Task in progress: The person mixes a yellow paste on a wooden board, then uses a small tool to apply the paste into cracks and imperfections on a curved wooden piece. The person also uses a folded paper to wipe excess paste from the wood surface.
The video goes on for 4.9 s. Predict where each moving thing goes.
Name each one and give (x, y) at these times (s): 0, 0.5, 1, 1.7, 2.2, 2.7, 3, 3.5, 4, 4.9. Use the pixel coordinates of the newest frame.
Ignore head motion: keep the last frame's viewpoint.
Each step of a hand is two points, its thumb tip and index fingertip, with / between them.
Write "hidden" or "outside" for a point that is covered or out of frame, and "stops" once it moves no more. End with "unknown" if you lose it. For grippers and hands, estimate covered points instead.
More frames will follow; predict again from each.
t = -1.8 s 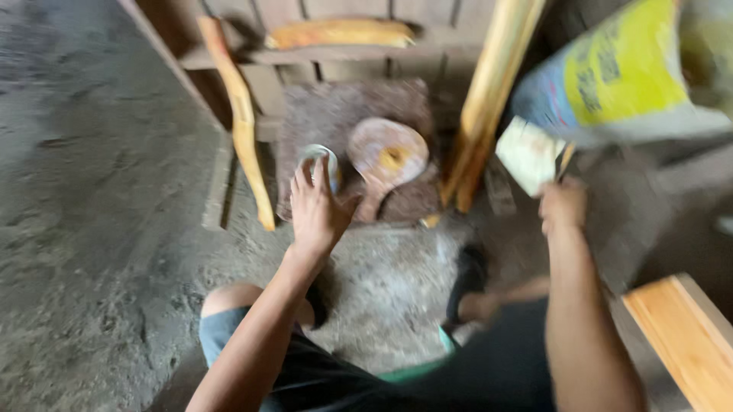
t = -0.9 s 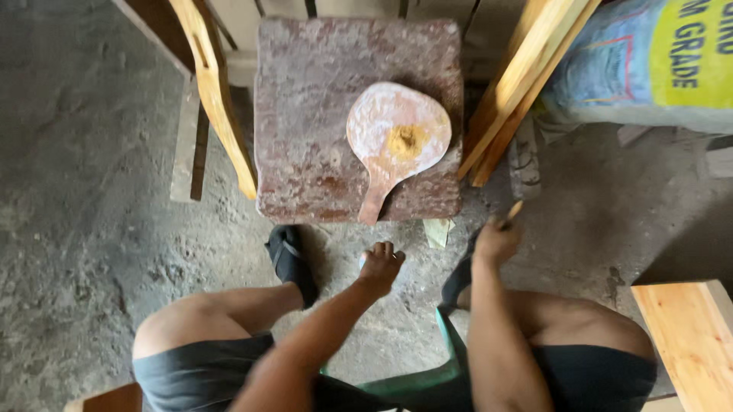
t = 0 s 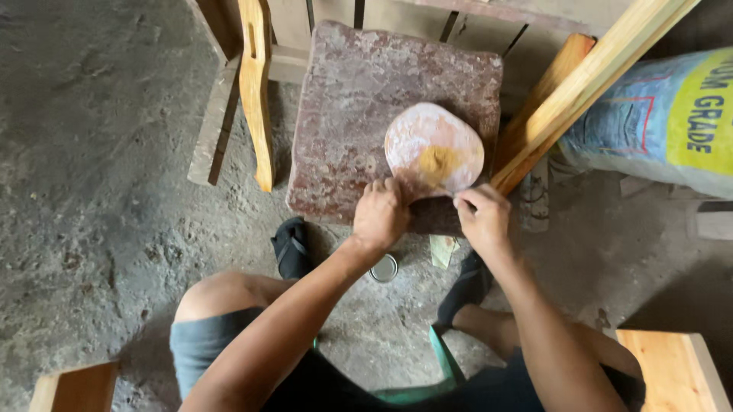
small thin putty knife: (456, 198) (455, 179) (460, 183) (465, 175) (444, 184) (462, 177) (459, 177) (453, 182) (463, 170) (449, 186)
right hand: (459, 197)/(461, 193) (462, 186)/(454, 181) (475, 187)/(463, 179) (475, 188)/(466, 182) (457, 194)/(445, 186) (475, 196)/(467, 184) (466, 193)/(457, 181) (467, 191)/(457, 183) (470, 188)/(460, 174) (464, 197)/(451, 188)

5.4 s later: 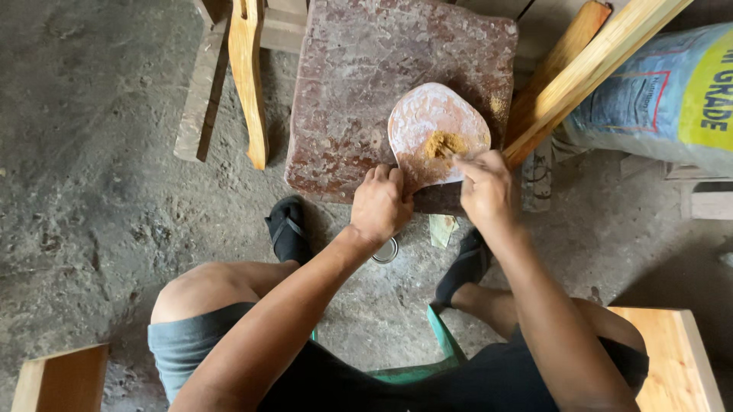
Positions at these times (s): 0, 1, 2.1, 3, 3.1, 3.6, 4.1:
paddle-shaped wooden mixing board: (438, 137) (436, 138) (417, 102) (442, 146) stops
small thin putty knife: (457, 159) (478, 152) (523, 144) (467, 165) (465, 163) (467, 157) (432, 184)
left hand: (408, 197)/(398, 183) (405, 197)/(395, 180) (378, 172)/(362, 147) (401, 200)/(390, 184) stops
right hand: (473, 165)/(461, 159) (485, 174)/(482, 160) (538, 172)/(535, 148) (467, 182)/(455, 168) (470, 179)/(459, 164) (480, 180)/(466, 163) (452, 190)/(437, 179)

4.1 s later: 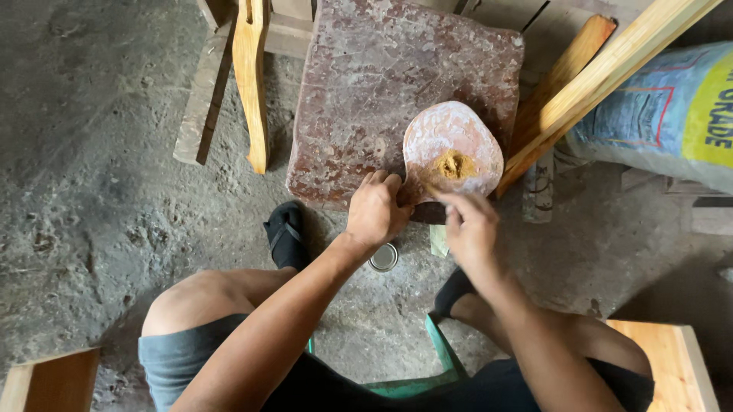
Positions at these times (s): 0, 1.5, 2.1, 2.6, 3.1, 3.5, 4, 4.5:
small thin putty knife: (438, 193) (466, 182) (463, 181) (466, 172) (471, 181) (474, 168) (458, 185) (471, 166)
right hand: (458, 201)/(443, 189) (486, 194)/(472, 179) (477, 200)/(467, 184) (489, 194)/(473, 180) (486, 192)/(470, 179) (482, 191)/(468, 176) (468, 210)/(460, 191) (476, 195)/(466, 178)

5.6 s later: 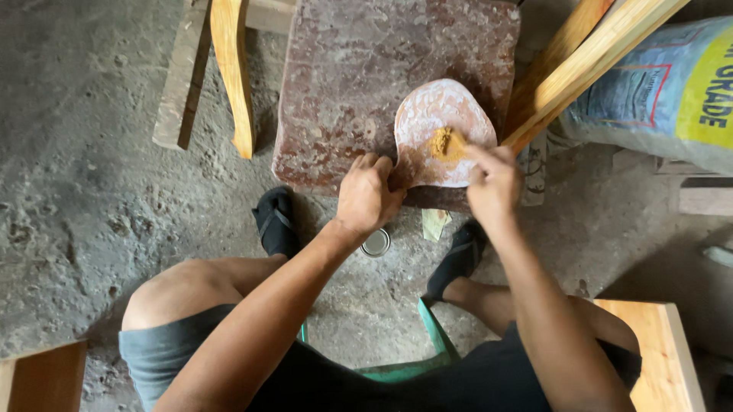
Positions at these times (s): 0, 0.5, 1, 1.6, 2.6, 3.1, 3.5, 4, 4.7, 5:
small thin putty knife: (467, 147) (485, 152) (466, 147) (466, 152) (492, 165) (480, 160) (491, 125) (520, 63) (425, 63) (430, 69)
short curved wooden rail with a knot: hidden hidden hidden hidden outside outside (354, 7) (314, 125) (320, 141) (320, 140)
left hand: (402, 188)/(389, 178) (401, 192)/(390, 174) (401, 187)/(390, 176) (400, 188)/(387, 174) outside outside (317, 18)/outside (338, 148)/(303, 117) (353, 158)/(317, 130) (354, 154)/(319, 128)
right hand: (476, 171)/(467, 153) (496, 166)/(481, 154) (488, 173)/(473, 159) (473, 169)/(465, 158) (516, 173)/(503, 167) (500, 177)/(490, 163) (508, 144)/(505, 133) (479, 85)/(486, 80) (406, 67)/(415, 68) (409, 68)/(416, 71)

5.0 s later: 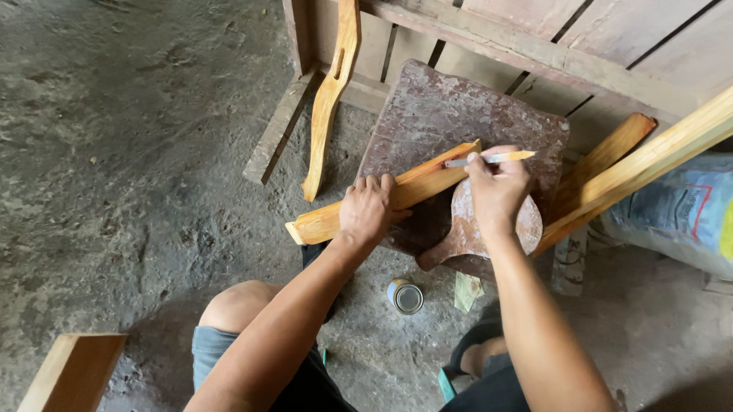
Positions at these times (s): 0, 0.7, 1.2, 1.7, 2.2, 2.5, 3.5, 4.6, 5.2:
small thin putty knife: (490, 159) (490, 168) (485, 182) (494, 168) (497, 176) (496, 178) (489, 181) (498, 178) (497, 181)
right hand: (473, 154)/(478, 158) (458, 160)/(459, 159) (456, 165)/(456, 162) (459, 164)/(459, 160) (463, 164)/(463, 163) (464, 164)/(465, 161) (459, 166)/(464, 163) (469, 165)/(472, 161) (463, 168)/(466, 165)

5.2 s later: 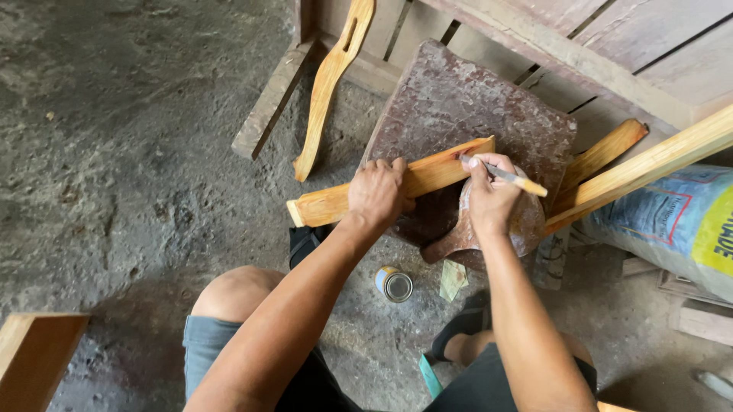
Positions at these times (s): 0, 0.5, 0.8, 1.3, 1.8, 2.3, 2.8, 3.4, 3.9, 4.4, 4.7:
small thin putty knife: (506, 176) (589, 200) (568, 210) (512, 247) (506, 247) (542, 215) (504, 188) (502, 187) (502, 183) (520, 198) (514, 200)
short curved wooden rail with a knot: (392, 187) (412, 183) (425, 180) (406, 171) (409, 170) (427, 196) (424, 190) (425, 190) (426, 188) (426, 199) (426, 202)
left hand: (412, 206)/(395, 173) (420, 207)/(400, 168) (420, 197)/(416, 167) (404, 179)/(406, 161) (407, 179)/(410, 162) (431, 213)/(427, 191) (430, 202)/(434, 180) (433, 204)/(435, 183) (433, 203)/(436, 180) (430, 213)/(434, 192) (427, 218)/(436, 189)
right hand: (473, 160)/(477, 157) (550, 187)/(536, 197) (548, 229)/(548, 223) (527, 264)/(524, 247) (519, 261)/(512, 246) (555, 238)/(555, 224) (514, 211)/(515, 193) (513, 210)/(511, 194) (508, 206)/(505, 192) (547, 217)/(535, 199) (533, 219)/(526, 203)

